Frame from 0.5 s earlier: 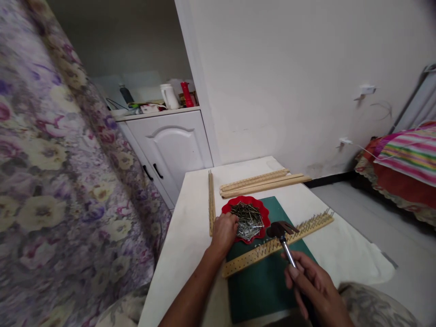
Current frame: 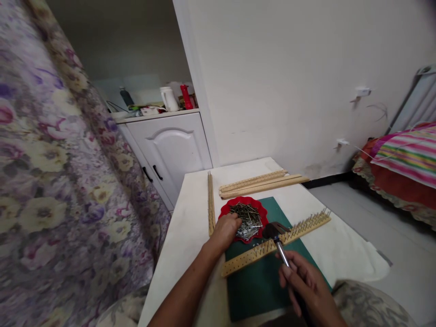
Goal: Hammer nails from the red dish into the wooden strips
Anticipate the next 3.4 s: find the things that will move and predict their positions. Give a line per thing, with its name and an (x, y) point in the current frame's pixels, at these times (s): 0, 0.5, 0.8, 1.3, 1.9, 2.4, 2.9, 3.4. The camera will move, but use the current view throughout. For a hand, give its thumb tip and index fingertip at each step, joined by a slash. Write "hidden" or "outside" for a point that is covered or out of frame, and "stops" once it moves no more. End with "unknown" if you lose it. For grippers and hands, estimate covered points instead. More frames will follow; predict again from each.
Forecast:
claw hammer with metal shaft and black grip: (283, 255) (281, 256) (280, 256) (281, 258) (277, 258) (270, 267) (282, 258) (281, 259)
thin steel nail: hidden hidden hidden hidden (258, 257) (252, 252) (248, 248) (250, 248)
left hand: (239, 226)/(240, 230) (238, 229)/(239, 232) (237, 229)/(238, 231) (238, 228)/(239, 231) (252, 252)/(251, 253) (258, 287)/(264, 294) (247, 250)/(249, 252) (249, 251)/(252, 253)
right hand: (281, 262)/(277, 259) (281, 262)/(277, 259) (278, 262)/(275, 261) (278, 262)/(275, 260) (270, 262)/(269, 255) (264, 279)/(263, 269) (276, 264)/(274, 253) (275, 265)/(272, 255)

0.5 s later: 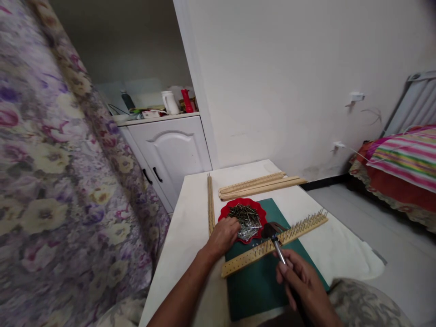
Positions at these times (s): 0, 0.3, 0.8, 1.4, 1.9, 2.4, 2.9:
claw hammer with metal shaft and black grip: (280, 254) (279, 255) (279, 256) (276, 256) (269, 266) (280, 257) (279, 258)
thin steel nail: hidden hidden hidden (257, 256) (252, 252) (247, 248) (250, 248)
left hand: (238, 230)/(238, 233) (237, 230)/(238, 232) (238, 229)/(239, 231) (252, 251)/(250, 252) (257, 286)/(263, 292) (247, 250)/(249, 252) (249, 251)/(252, 253)
right hand: (279, 260)/(276, 258) (277, 261)/(274, 260) (277, 260)/(274, 259) (269, 261)/(268, 254) (264, 278)/(263, 268) (275, 262)/(273, 252) (274, 263)/(271, 254)

